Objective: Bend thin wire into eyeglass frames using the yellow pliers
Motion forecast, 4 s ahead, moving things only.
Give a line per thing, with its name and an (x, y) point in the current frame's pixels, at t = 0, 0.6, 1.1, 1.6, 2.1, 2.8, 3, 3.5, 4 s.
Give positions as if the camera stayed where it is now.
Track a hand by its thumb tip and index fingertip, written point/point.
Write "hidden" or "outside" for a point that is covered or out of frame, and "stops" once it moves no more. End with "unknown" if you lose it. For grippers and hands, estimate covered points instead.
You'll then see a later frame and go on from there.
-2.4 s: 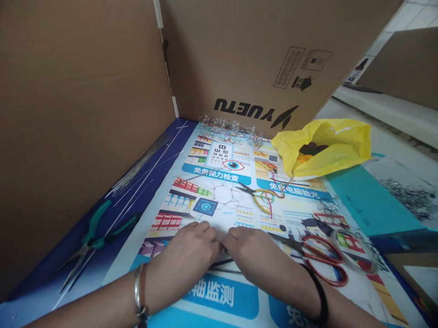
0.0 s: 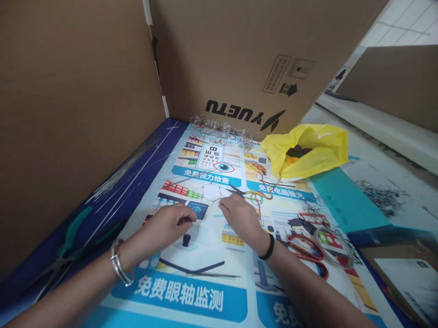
thin wire piece: (216, 204) (218, 219) stops
thin wire piece: hidden hidden (208, 277) (205, 275) (198, 245) (209, 240) (209, 243) (211, 239) (211, 230)
left hand: (190, 221)/(197, 225) (173, 205)/(180, 207) (177, 197)/(183, 196) (177, 194)/(184, 194) (181, 203)/(186, 207) (195, 243)/(198, 253) (201, 249)/(198, 257) (200, 247)/(201, 254) (194, 239)/(200, 244)
right hand: (222, 205)/(221, 205) (211, 298)/(214, 265) (219, 277)/(216, 282) (210, 281)/(212, 282) (212, 248)/(200, 250) (217, 247)/(215, 253) (223, 246)/(215, 255) (224, 243)/(218, 250) (224, 235)/(217, 239)

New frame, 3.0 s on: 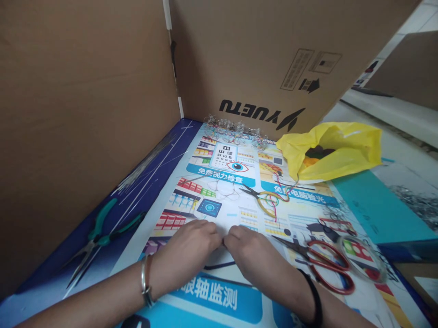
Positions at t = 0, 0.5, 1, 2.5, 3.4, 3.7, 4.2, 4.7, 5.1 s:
thin wire piece: (223, 241) (225, 237) (225, 228) (233, 211) hidden hidden hidden hidden hidden
thin wire piece: hidden hidden hidden hidden hidden hidden hidden (224, 283) (224, 266)
left hand: (215, 246)/(213, 253) (214, 244)/(215, 251) (208, 235)/(214, 241) (190, 184)/(191, 182) (188, 183)/(190, 182) (189, 185)/(190, 183) (187, 185)/(189, 182) (188, 187)/(191, 184) (196, 195)/(199, 191)
right hand: (237, 245)/(229, 253) (238, 243)/(232, 249) (238, 234)/(231, 238) (241, 214)/(236, 212) (240, 211)/(236, 210) (240, 211)/(236, 209) (241, 277)/(244, 283) (237, 285)/(235, 293) (244, 276)/(243, 281)

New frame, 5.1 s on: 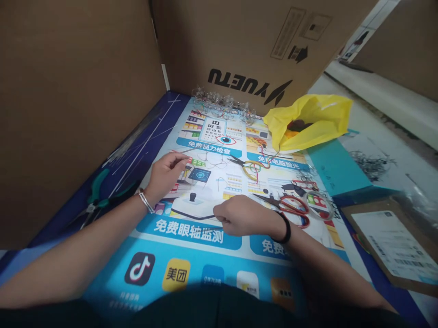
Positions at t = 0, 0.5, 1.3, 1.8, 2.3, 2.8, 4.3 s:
yellow-handled pliers: (243, 164) (243, 164) (243, 164) (243, 164) (243, 164) (243, 164) (257, 155)
thin wire piece: (214, 216) (214, 194) (212, 194) (212, 194) (212, 186) (211, 189) (205, 183)
left hand: (187, 161)/(190, 158) (208, 199)/(208, 203) (201, 204)/(207, 204) (197, 202)/(206, 205) (206, 188)/(209, 187) (210, 187)/(210, 188) (204, 177)/(201, 183)
right hand: (229, 221)/(228, 224) (223, 201)/(221, 203) (218, 203)/(218, 204) (220, 197)/(217, 201) (213, 190)/(216, 193) (211, 188)/(215, 192) (257, 161)/(258, 157)

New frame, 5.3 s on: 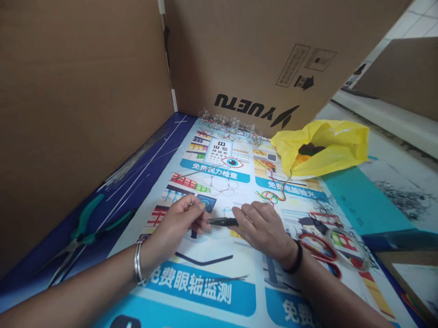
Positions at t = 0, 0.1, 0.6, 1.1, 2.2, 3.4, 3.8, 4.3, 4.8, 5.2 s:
yellow-handled pliers: (233, 222) (232, 222) (233, 224) (233, 224) (232, 228) (220, 231) (220, 231) (221, 231) (225, 236) (264, 217)
thin wire piece: (207, 216) (207, 216) (208, 218) (208, 218) (208, 219) (207, 219) (209, 219) (206, 218) (212, 222) (210, 206)
left hand: (206, 202)/(202, 210) (206, 203)/(203, 210) (206, 204)/(203, 213) (206, 204)/(202, 213) (208, 208)/(204, 213) (209, 207)/(206, 218) (211, 210)/(204, 220) (207, 206)/(204, 217) (208, 218)/(211, 223) (208, 206)/(210, 210)
right hand: (231, 227)/(233, 211) (232, 227)/(233, 211) (235, 225)/(231, 213) (235, 224)/(231, 215) (231, 233)/(233, 227) (232, 229)/(222, 219) (230, 231)/(221, 221) (223, 235)/(221, 220) (222, 246)/(227, 238) (263, 224)/(268, 218)

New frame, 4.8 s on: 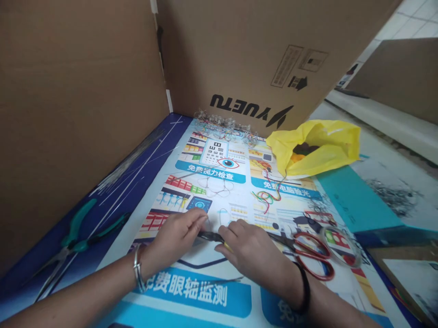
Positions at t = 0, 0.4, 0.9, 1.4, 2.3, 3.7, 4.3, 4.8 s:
yellow-handled pliers: (220, 239) (257, 218) (246, 221) (264, 206) (240, 215) (234, 222) (234, 222) (237, 228)
thin wire piece: hidden (224, 215) (229, 208) (234, 211) (219, 204) (213, 211) (213, 210) (225, 213)
thin wire piece: (207, 224) (205, 208) hidden hidden hidden hidden hidden hidden
left hand: (204, 220)/(207, 225) (203, 209)/(206, 212) (225, 204)/(225, 209) (228, 207)/(231, 212) (218, 194)/(218, 199) (215, 197)/(215, 205) (213, 197)/(215, 207) (219, 209)/(224, 215)
right hand: (218, 248)/(223, 239) (258, 224)/(264, 219) (255, 225)/(258, 228) (266, 214)/(272, 211) (238, 222)/(243, 213) (236, 226)/(236, 213) (234, 227)/(236, 215) (237, 234)/(241, 228)

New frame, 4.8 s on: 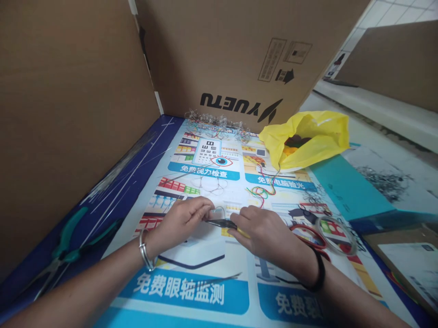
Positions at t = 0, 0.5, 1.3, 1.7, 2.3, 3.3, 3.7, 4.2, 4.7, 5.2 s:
yellow-handled pliers: (231, 225) (225, 222) (218, 228) (218, 228) (219, 228) (237, 204) (234, 206) (232, 208) (230, 210) (229, 211)
thin wire piece: (216, 211) (208, 211) (210, 217) (211, 216) (211, 217) (216, 211) (216, 211) (207, 207) (204, 209) (204, 210)
left hand: (210, 208)/(216, 214) (209, 200)/(207, 207) (212, 206)/(212, 216) (212, 206)/(211, 217) (209, 204)/(211, 215) (210, 210)/(216, 212) (210, 210)/(216, 208) (196, 208)/(194, 212) (192, 205)/(194, 209) (194, 204)/(193, 205)
right hand: (231, 231)/(236, 225) (229, 225)/(227, 210) (227, 230)/(218, 217) (228, 229)/(219, 217) (224, 232)/(220, 218) (233, 211)/(232, 201) (231, 212)/(231, 202) (229, 214)/(229, 204) (228, 216)/(228, 205) (227, 217)/(227, 206)

